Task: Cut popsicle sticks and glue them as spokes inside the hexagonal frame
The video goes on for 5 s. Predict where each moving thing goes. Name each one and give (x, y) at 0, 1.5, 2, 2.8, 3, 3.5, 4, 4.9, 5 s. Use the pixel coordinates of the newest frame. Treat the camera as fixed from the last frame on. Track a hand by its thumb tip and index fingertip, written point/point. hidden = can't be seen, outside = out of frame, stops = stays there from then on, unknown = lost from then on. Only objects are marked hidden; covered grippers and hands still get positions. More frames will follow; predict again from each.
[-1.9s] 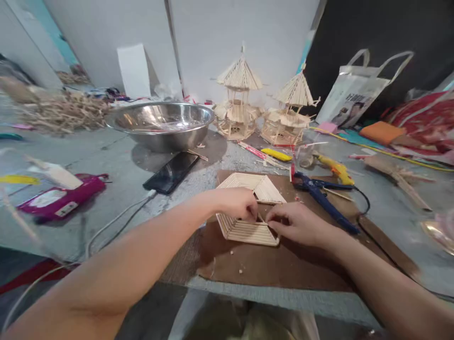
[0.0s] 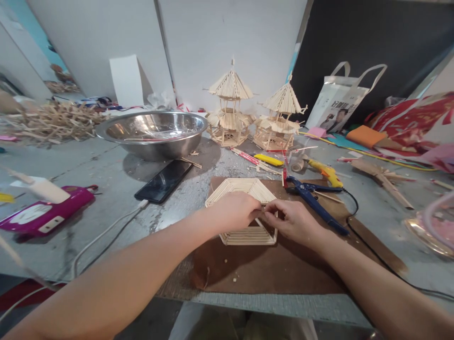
blue-handled cutter: (309, 195) (316, 150) (301, 164) (276, 182) (276, 185) (272, 188) stops
short wooden stick: (261, 210) (245, 184) (250, 183) (257, 180) (256, 179) (257, 179) (259, 181) (262, 184) (262, 184)
left hand: (260, 213)/(254, 217) (258, 185)/(258, 193) (266, 193)/(266, 203) (259, 183)/(259, 188) (258, 183)/(261, 187) (259, 184)/(266, 183) (258, 186)/(260, 196) (263, 188)/(255, 202) (263, 189)/(258, 200)
right hand: (269, 215)/(267, 218) (327, 175)/(317, 179) (299, 194)/(287, 187) (275, 203)/(284, 180) (274, 204)/(281, 181) (275, 206)/(279, 182) (278, 206)/(278, 184) (284, 209)/(277, 188) (283, 209)/(278, 189)

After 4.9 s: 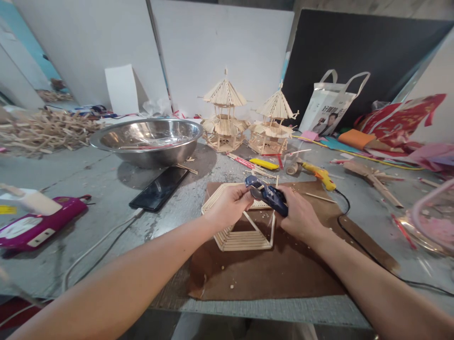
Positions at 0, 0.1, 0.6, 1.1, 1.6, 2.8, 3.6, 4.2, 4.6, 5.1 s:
left hand: (258, 193)/(250, 207) (258, 194)/(253, 205) (260, 192)/(260, 201) (259, 193)/(256, 201) (258, 196)/(251, 205) (259, 196)/(256, 204) (259, 196)/(255, 205) (259, 192)/(261, 201) (259, 198)/(252, 206) (257, 199)/(247, 210)

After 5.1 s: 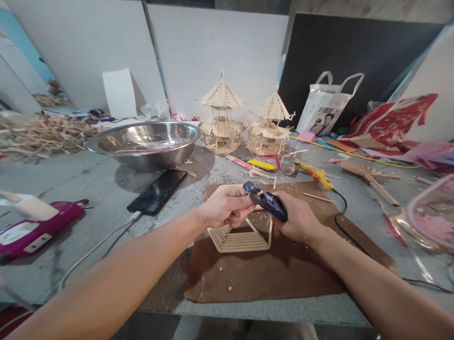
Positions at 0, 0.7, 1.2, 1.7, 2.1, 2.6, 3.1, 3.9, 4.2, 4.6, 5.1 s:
blue-handled cutter: (267, 200) (264, 193) (267, 197) (262, 189) (260, 173) (260, 176) (263, 180) (264, 180) (272, 177) (269, 181) (273, 186)
short wooden stick: (257, 195) (254, 187) (258, 191) (248, 183) hidden hidden hidden hidden (246, 174) (238, 184) (250, 214)
left hand: (254, 200)/(244, 211) (254, 192)/(255, 198) (255, 197)/(252, 205) (250, 183)/(250, 193) (243, 168)/(244, 178) (246, 173)/(243, 182) (248, 176)/(243, 183) (250, 177)/(245, 182) (247, 175)/(242, 181) (248, 184)/(243, 187) (251, 217)/(246, 221)
right hand: (274, 217)/(268, 199) (271, 212)/(266, 194) (274, 214)/(270, 194) (270, 204)/(268, 199) (258, 187)/(263, 190) (260, 190)/(267, 193) (265, 192)/(269, 194) (266, 193)/(270, 195) (270, 186)/(277, 194) (263, 191)/(276, 184) (271, 191)/(280, 188)

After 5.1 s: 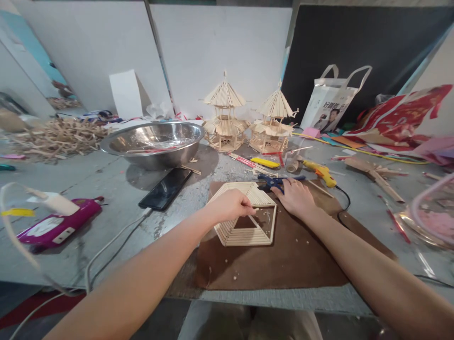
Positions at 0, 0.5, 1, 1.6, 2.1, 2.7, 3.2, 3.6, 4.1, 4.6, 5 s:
yellow hot glue gun: (321, 173) (321, 173) (321, 173) (321, 173) (321, 173) (313, 167) (314, 171) (314, 173) (335, 150) (306, 181) (283, 206)
short wooden stick: (253, 210) (251, 225) (254, 227) (253, 227) (253, 227) (250, 225) (250, 215) (250, 211) (242, 204) (242, 182) (242, 183)
left hand: (254, 213)/(249, 216) (247, 226)/(250, 228) (248, 228)/(252, 228) (248, 228)/(250, 230) (248, 228)/(251, 230) (248, 226)/(249, 229) (247, 218)/(247, 221) (246, 215)/(246, 217) (252, 198)/(252, 194) (244, 184)/(244, 180) (244, 184)/(245, 181)
right hand: (274, 188)/(283, 185) (266, 211)/(262, 215) (266, 224)/(260, 227) (266, 226)/(259, 230) (267, 226)/(259, 229) (318, 166)/(315, 165) unknown

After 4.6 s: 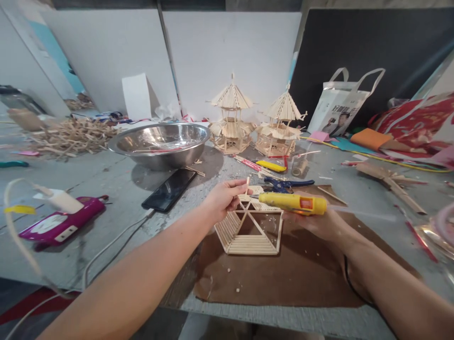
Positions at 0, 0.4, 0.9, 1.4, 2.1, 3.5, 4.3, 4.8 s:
yellow hot glue gun: (317, 185) (289, 212) (290, 212) (289, 213) (300, 196) (302, 190) (277, 214) (276, 216)
short wooden stick: (248, 185) (248, 186) (249, 186) (250, 187) (251, 189) (254, 191) (246, 215) (246, 216)
left hand: (249, 187)/(250, 183) (250, 187)/(251, 184) (251, 188)/(252, 185) (252, 187)/(252, 186) (254, 189)/(254, 187) (257, 193)/(257, 192) (256, 212)/(257, 212) (254, 215)/(258, 216)

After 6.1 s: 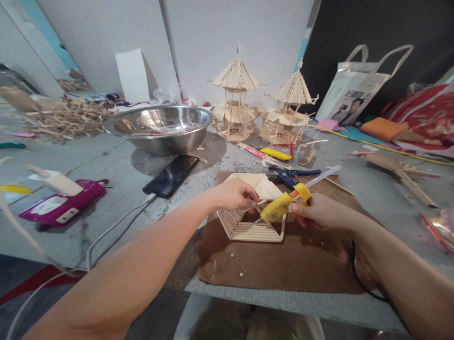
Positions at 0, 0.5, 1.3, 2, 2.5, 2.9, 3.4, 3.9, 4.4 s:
yellow hot glue gun: (287, 203) (301, 191) stops
short wooden stick: (259, 204) (257, 214) (254, 219) stops
left hand: (257, 207)/(260, 209) (254, 215)/(257, 214) (257, 221)/(258, 221) stops
right hand: (286, 208)/(293, 219) (303, 193)/(309, 208) (303, 189)/(310, 206) stops

